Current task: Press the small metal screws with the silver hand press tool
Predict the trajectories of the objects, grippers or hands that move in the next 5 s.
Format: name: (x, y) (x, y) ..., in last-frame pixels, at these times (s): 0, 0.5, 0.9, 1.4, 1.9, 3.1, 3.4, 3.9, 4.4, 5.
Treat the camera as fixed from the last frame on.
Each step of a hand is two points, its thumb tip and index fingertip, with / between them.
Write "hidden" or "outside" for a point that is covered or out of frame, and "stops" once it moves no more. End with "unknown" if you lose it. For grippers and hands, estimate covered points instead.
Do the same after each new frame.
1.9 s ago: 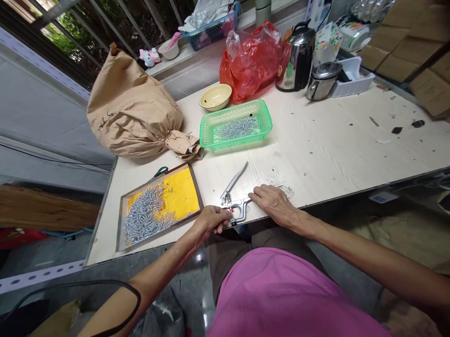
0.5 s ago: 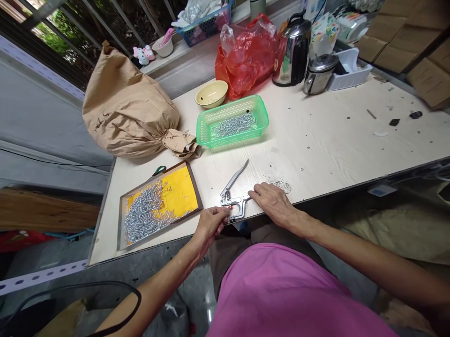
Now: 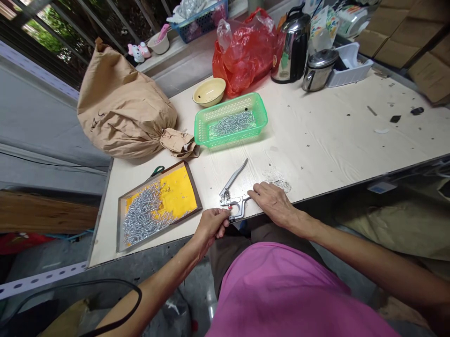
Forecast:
silver hand press tool: (236, 199) (236, 199) (236, 199) (236, 199) (244, 194) (248, 190) (233, 201) (229, 213) (227, 214) (227, 210)
left hand: (232, 210)/(228, 219) (234, 211)/(231, 219) (234, 211)/(231, 218) (234, 210)/(231, 219) (245, 210)/(241, 194) (249, 198)/(246, 183) (266, 213)/(265, 199) (274, 246)/(279, 232) (149, 220)/(155, 216) (159, 208)/(162, 213)
right hand: (257, 196)/(254, 198) (256, 197)/(253, 198) (253, 197)/(243, 174) (250, 201)/(243, 177) (251, 199)/(248, 186) (255, 196)/(252, 182) (252, 178)/(252, 177) (227, 213)/(231, 212) (209, 193)/(212, 196) (235, 206)/(237, 205)

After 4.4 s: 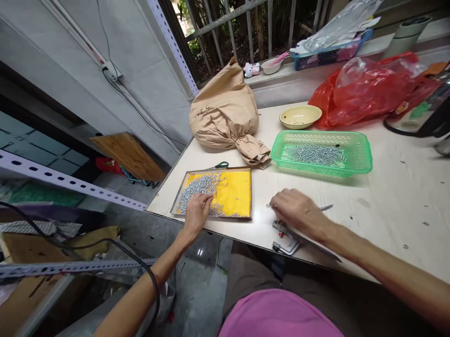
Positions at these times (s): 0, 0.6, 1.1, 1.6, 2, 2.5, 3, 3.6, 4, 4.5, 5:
silver hand press tool: (288, 236) (289, 231) (294, 230) (293, 227) (294, 226) (293, 227) (296, 226) (311, 225) (310, 222) (292, 220) (290, 227)
small metal screw: hidden hidden (241, 199) (281, 232) (282, 233) (282, 235) (284, 234) hidden hidden hidden hidden
left hand: (211, 198)/(215, 197) (216, 191)/(215, 197) (242, 201)/(240, 203) (286, 230)/(279, 234) (286, 232)/(279, 238) (286, 235)/(277, 239) (286, 232)/(280, 232) (306, 234)/(308, 218) (310, 227)/(303, 223) (318, 247)/(321, 230) (335, 282)/(332, 260)
right hand: (277, 205)/(276, 209) (301, 233)/(300, 233) (321, 243)/(317, 248) (321, 237)/(315, 238) (322, 237)/(315, 239) (312, 241)/(303, 201) (313, 234)/(307, 216) (315, 234)/(317, 223) (314, 223)/(315, 225) (317, 218)/(314, 212) (281, 231)/(282, 232)

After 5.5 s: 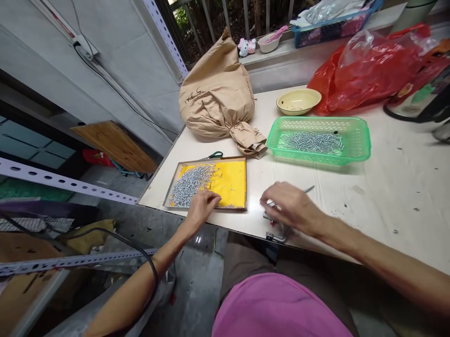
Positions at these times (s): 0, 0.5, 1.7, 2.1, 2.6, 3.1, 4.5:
silver hand press tool: (278, 226) (278, 226) (278, 226) (286, 219) (290, 216) (290, 217) (306, 214)
small metal screw: hidden hidden (248, 209) (272, 223) (274, 225) (275, 225) hidden
left hand: (220, 198)/(221, 201) (228, 205)/(227, 205) (252, 213)/(248, 209) (275, 220)/(270, 223) (280, 223)/(268, 227) (282, 228)/(267, 229) (297, 223)/(301, 202)
right hand: (266, 201)/(266, 205) (313, 185)/(308, 172) (261, 195)/(256, 189) (309, 228)/(303, 226) (310, 222)/(305, 224) (308, 225)/(305, 225) (307, 225)/(308, 205)

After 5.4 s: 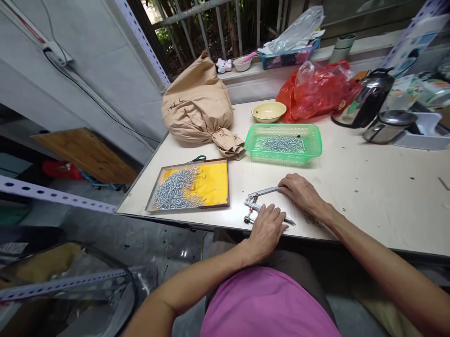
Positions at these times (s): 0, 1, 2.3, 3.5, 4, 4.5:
silver hand press tool: (257, 206) (253, 210) (265, 204) (263, 204) (278, 203) (279, 205)
left hand: (288, 226)/(289, 216) (204, 201)/(206, 202) (258, 214)/(250, 219) (257, 213)/(253, 218) (275, 212)/(274, 196) (276, 208)/(274, 207)
right hand: (281, 188)/(281, 190) (264, 155)/(263, 147) (281, 210)/(281, 212) (279, 211)/(278, 197) (281, 212)/(281, 197) (280, 207)/(283, 206)

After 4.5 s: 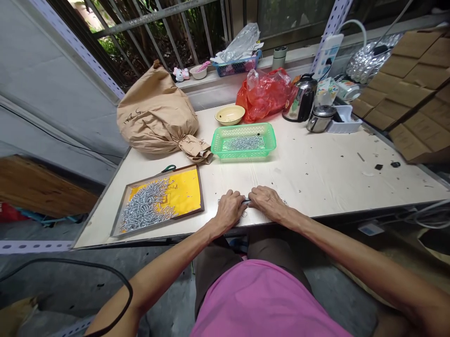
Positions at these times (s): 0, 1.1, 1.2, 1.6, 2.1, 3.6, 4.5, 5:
silver hand press tool: (246, 201) (230, 217) (231, 218) (228, 217) (228, 217) (228, 217) (233, 211) (234, 210)
small metal screw: hidden hidden hidden hidden hidden (174, 206) (224, 219) (225, 219)
left hand: (245, 205)/(244, 204) (265, 254)/(266, 240) (244, 252)/(248, 243) (167, 215)/(171, 215) (168, 209)/(170, 211) (174, 209)/(175, 205) (228, 215)/(223, 223) (229, 218)/(221, 225)
right hand: (248, 203)/(251, 201) (228, 220)/(229, 222) (227, 224)/(228, 226) (213, 185)/(210, 187) (233, 185)/(230, 183) (181, 200)/(172, 192) (249, 213)/(246, 210) (249, 212)/(246, 211)

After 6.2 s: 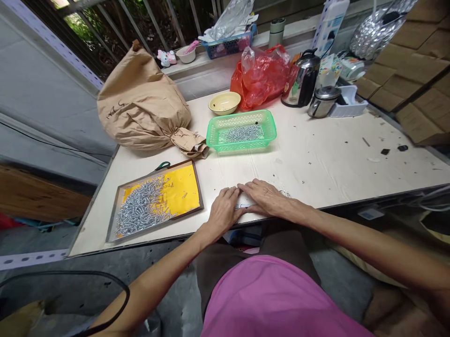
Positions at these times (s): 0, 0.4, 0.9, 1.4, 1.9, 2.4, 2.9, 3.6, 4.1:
silver hand press tool: (243, 203) (248, 196) (231, 195) (234, 208) stops
small metal screw: hidden hidden hidden hidden hidden (189, 199) (224, 214) stops
left hand: (244, 209)/(244, 192) (247, 201)/(245, 193) (252, 206)/(251, 193) (271, 247)/(270, 233) (181, 200)/(182, 198) (192, 201)/(192, 203) (226, 212)/(221, 219) (228, 216)/(223, 221) (228, 216)/(224, 222)
right hand: (248, 208)/(240, 189) (253, 199)/(254, 194) (250, 194)/(245, 185) (231, 207)/(228, 207) (212, 202)/(209, 203) (239, 166)/(231, 158) (255, 205)/(251, 206) (257, 205)/(254, 207) (259, 204)/(256, 208)

